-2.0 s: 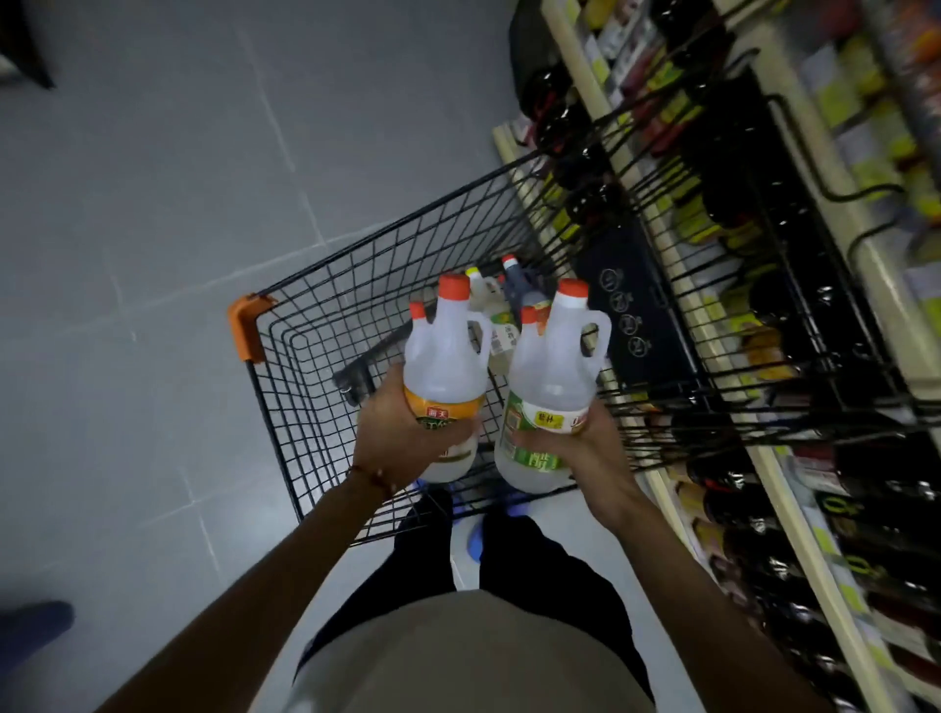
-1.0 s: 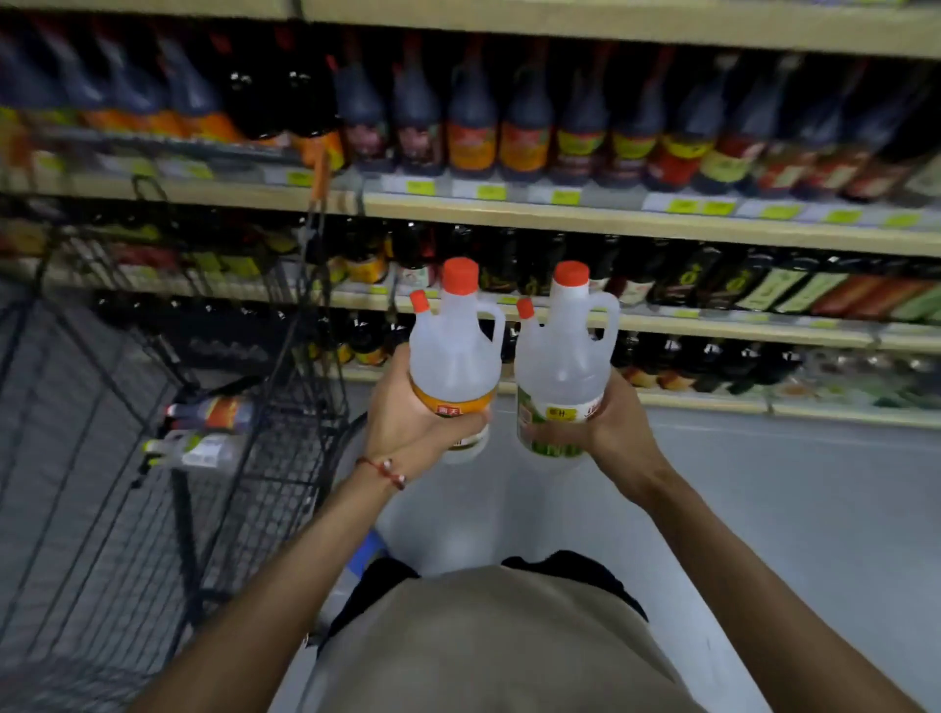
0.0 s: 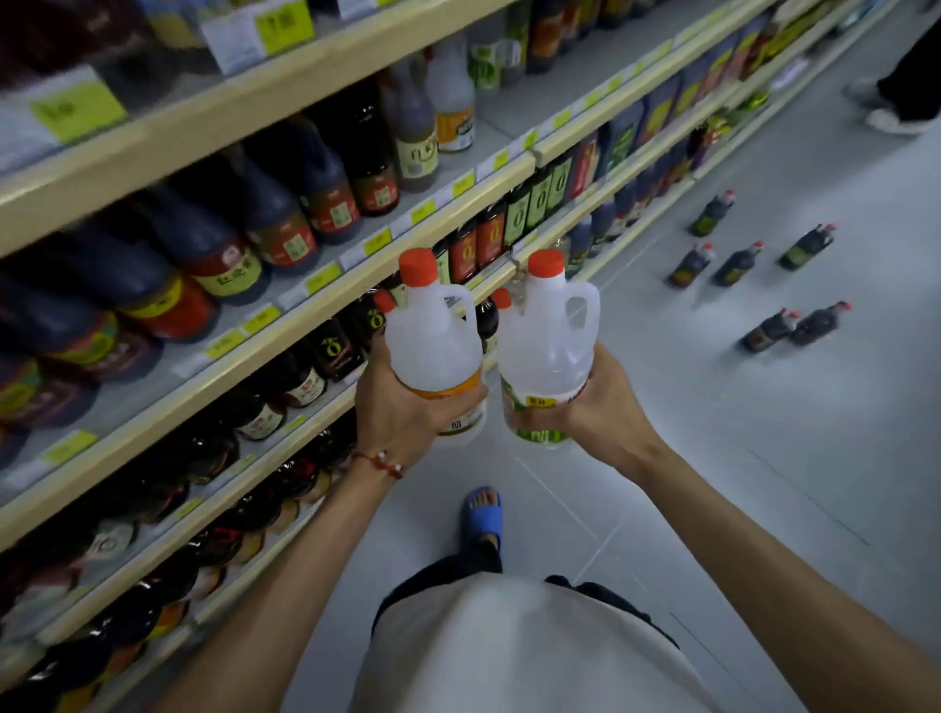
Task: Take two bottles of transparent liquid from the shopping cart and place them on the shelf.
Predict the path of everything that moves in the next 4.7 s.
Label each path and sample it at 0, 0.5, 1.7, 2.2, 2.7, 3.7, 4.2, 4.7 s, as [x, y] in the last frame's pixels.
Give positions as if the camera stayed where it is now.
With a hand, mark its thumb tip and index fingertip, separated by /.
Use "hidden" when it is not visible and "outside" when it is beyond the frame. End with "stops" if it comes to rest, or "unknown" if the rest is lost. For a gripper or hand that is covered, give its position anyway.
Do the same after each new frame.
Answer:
clear bottle with orange label and red cap: [437, 353] [511, 185] [579, 56] [532, 67] [508, 61] [538, 46] stops
clear bottle with green label and red cap: [545, 356] [596, 216] [609, 69] [592, 56] [582, 58] [616, 58] [581, 48] [533, 54]
left hand: [483, 386]/[414, 317] [544, 223]/[485, 190] [597, 82]/[536, 62] [544, 89]/[500, 62] [530, 68]/[489, 59] [643, 93]/[605, 78] [572, 62]/[561, 48] [544, 81]/[514, 56]
right hand: [516, 420]/[541, 344] [567, 256]/[591, 212] [607, 106]/[602, 56] [591, 84]/[585, 44] [580, 90]/[573, 45] [647, 83]/[608, 54] [594, 66]/[579, 29] [547, 71]/[531, 43]

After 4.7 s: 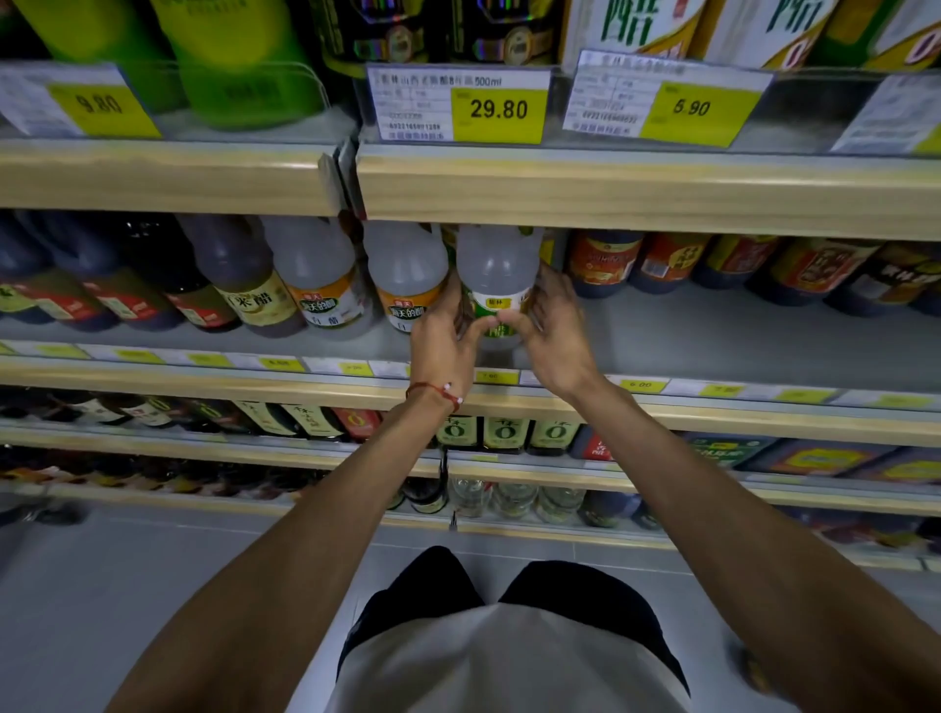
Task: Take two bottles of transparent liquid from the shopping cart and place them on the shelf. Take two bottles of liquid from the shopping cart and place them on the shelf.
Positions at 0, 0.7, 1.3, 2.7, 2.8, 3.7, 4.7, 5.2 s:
clear bottle with orange label and red cap: [409, 272] [402, 279] [390, 279] [395, 279] [395, 279] [395, 279] [395, 279] hidden
clear bottle with green label and red cap: [498, 273] [497, 286] [497, 286] [479, 283] [477, 286] [491, 304] [491, 304] hidden
left hand: [495, 316]/[466, 260] [405, 324]/[371, 289] [380, 309]/[369, 293] [453, 311]/[447, 292] [450, 312]/[446, 294] [406, 351]/[403, 319] outside outside
right hand: [489, 307]/[520, 257] [425, 348]/[443, 296] [415, 348]/[430, 288] [467, 314]/[495, 293] [464, 315]/[492, 293] [453, 357]/[470, 331] outside outside

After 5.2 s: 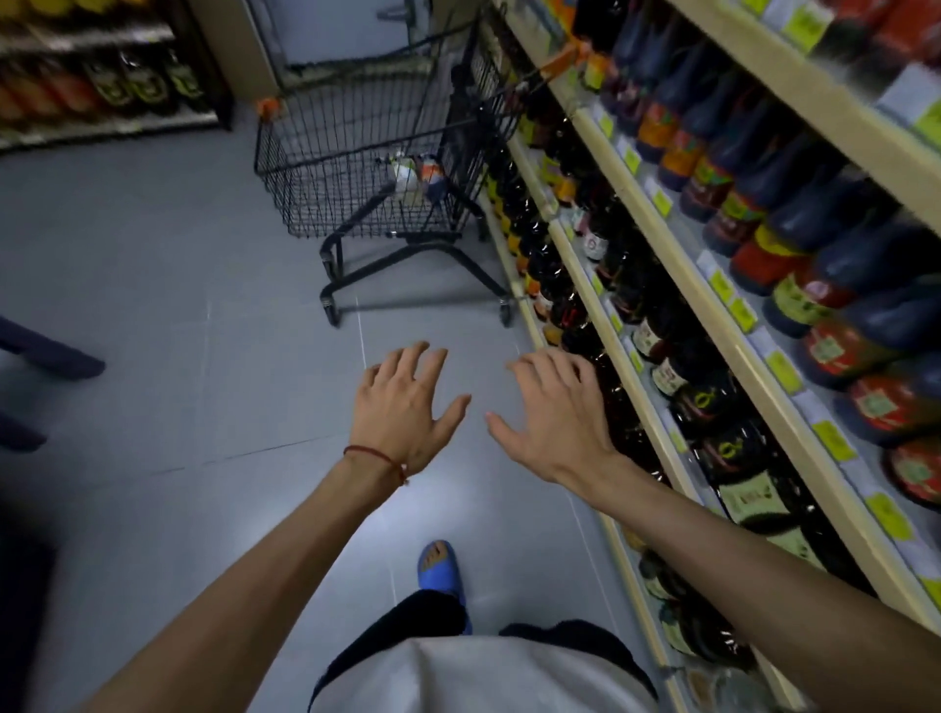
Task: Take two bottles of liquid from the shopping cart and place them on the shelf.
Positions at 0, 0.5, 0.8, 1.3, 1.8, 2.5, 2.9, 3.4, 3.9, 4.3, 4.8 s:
pale bottle with yellow cap: [404, 178] [404, 178] [404, 178] [404, 178] [404, 178] [404, 178] [405, 175] [391, 181] [377, 185] [377, 186] [370, 164]
dark sauce bottle with red label: [432, 178] [432, 178] [432, 178] [432, 178] [432, 178] [432, 178] [431, 176] [434, 190] [431, 197] [432, 200] [416, 183]
left hand: [465, 393]/[436, 355] [393, 263]/[374, 242] [391, 181]/[373, 170] [388, 92]/[375, 85] [379, 78]/[371, 74] [406, 144]/[397, 146] [420, 169]/[393, 177] [402, 178]/[379, 180] [389, 180]/[366, 186] [390, 182]/[368, 187] [381, 156]/[361, 165]
right hand: [491, 412]/[519, 374] [417, 265]/[445, 246] [414, 188]/[437, 178] [403, 88]/[422, 87] [397, 72]/[416, 84] [418, 132]/[428, 144] [420, 165]/[426, 165] [424, 180]/[437, 171] [411, 186]/[438, 180] [410, 189]/[433, 186] [390, 163]/[413, 168]

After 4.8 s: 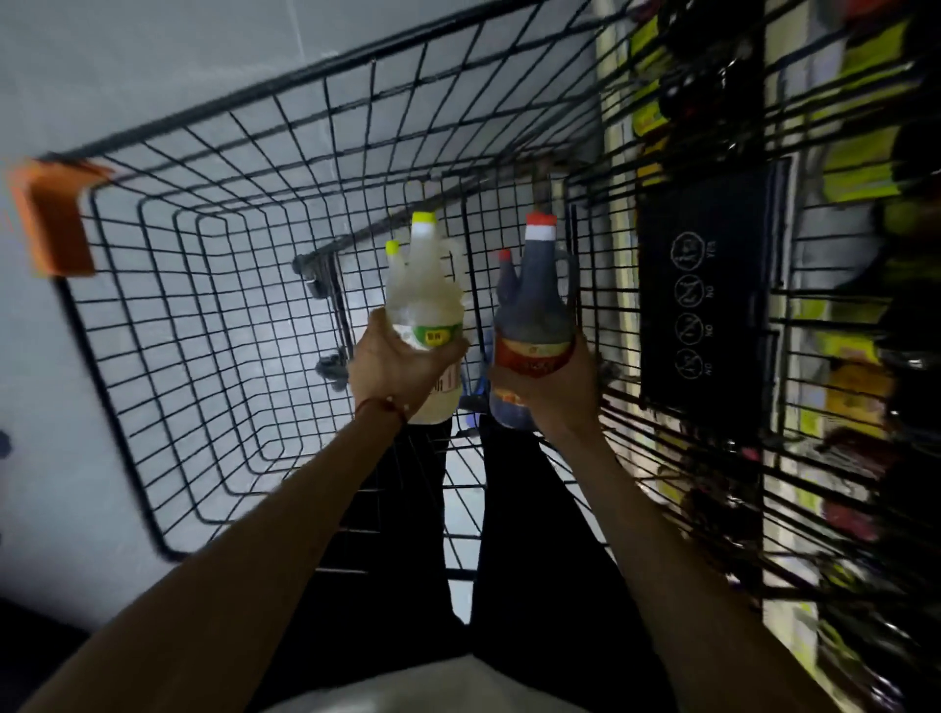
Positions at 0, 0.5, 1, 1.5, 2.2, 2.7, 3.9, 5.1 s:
pale bottle with yellow cap: [426, 320] [482, 429] [729, 688] outside outside outside outside outside
dark sauce bottle with red label: [532, 331] [629, 396] [789, 629] outside outside outside outside outside
left hand: [464, 331]/[401, 316] [549, 499]/[458, 390] outside/[714, 609] outside outside outside outside outside
right hand: [492, 371]/[538, 336] [581, 499]/[670, 421] outside outside outside outside outside outside

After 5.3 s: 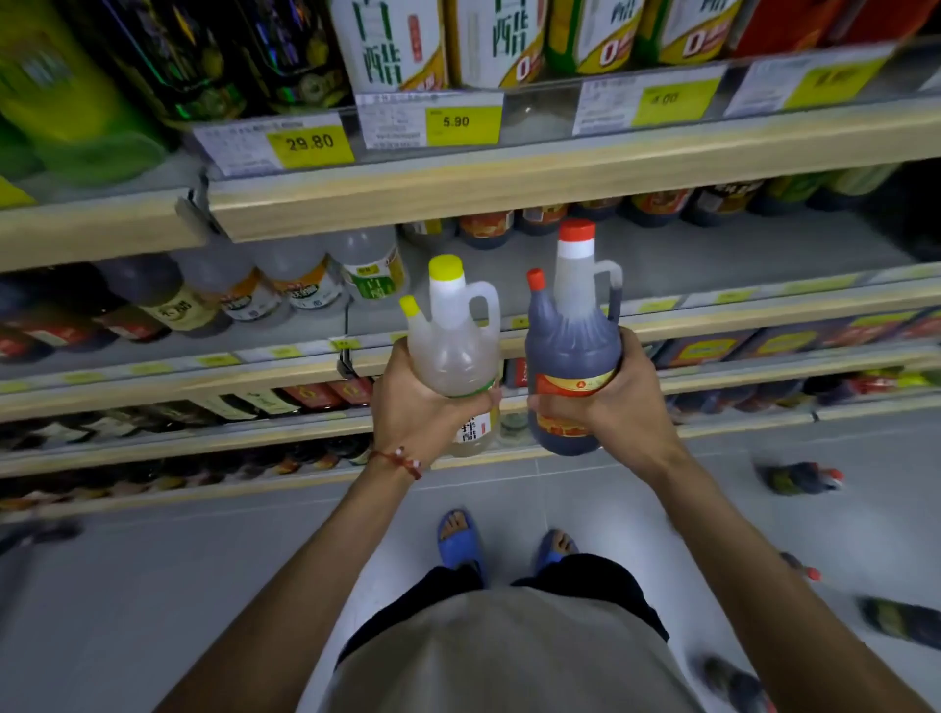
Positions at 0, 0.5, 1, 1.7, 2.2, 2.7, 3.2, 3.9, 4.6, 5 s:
pale bottle with yellow cap: [456, 357] [433, 309] [449, 258] [442, 249] [448, 254] [448, 254] [448, 254] [448, 254] [446, 255] [435, 250]
dark sauce bottle with red label: [572, 350] [559, 317] [566, 316] [541, 315] [549, 334] [576, 312] [557, 256] [527, 241] [524, 249] [524, 249]
left hand: [502, 388]/[442, 347] [485, 327]/[407, 285] [487, 282]/[427, 239] [474, 287]/[441, 259] [509, 389]/[515, 317] [573, 378]/[545, 315] [537, 294]/[511, 242] [523, 276]/[495, 233] [449, 293]/[418, 268] [427, 283]/[413, 264]
right hand: [530, 402]/[582, 331] [525, 375]/[570, 302] [535, 365]/[581, 300] [507, 370]/[553, 306] [510, 397]/[552, 314] [578, 375]/[582, 293] [551, 295]/[573, 242] [526, 278]/[552, 229] [463, 303]/[481, 258] [441, 289]/[464, 263]

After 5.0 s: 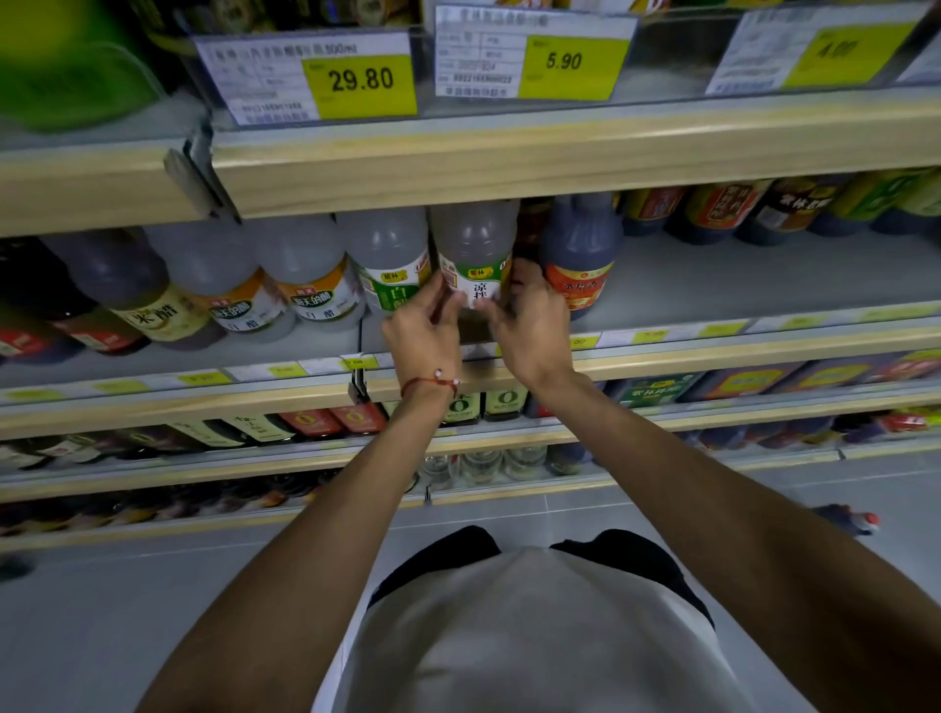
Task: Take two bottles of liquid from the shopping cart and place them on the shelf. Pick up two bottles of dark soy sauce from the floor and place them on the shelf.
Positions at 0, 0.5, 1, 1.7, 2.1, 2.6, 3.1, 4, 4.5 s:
dark sauce bottle with red label: [579, 256] [579, 256] [579, 256] [541, 256] [527, 253] [522, 269] [522, 269] [522, 269] hidden
left hand: [462, 293]/[444, 272] [464, 308]/[444, 267] [540, 328]/[519, 286] [545, 294]/[526, 271] [538, 287]/[532, 279] [558, 322]/[539, 283] [632, 399]/[632, 343] outside outside
right hand: [476, 302]/[504, 272] [470, 313]/[499, 267] [588, 320]/[605, 294] [555, 294]/[579, 261] [547, 287]/[573, 256] [609, 320]/[613, 292] [674, 421]/[703, 401] outside outside

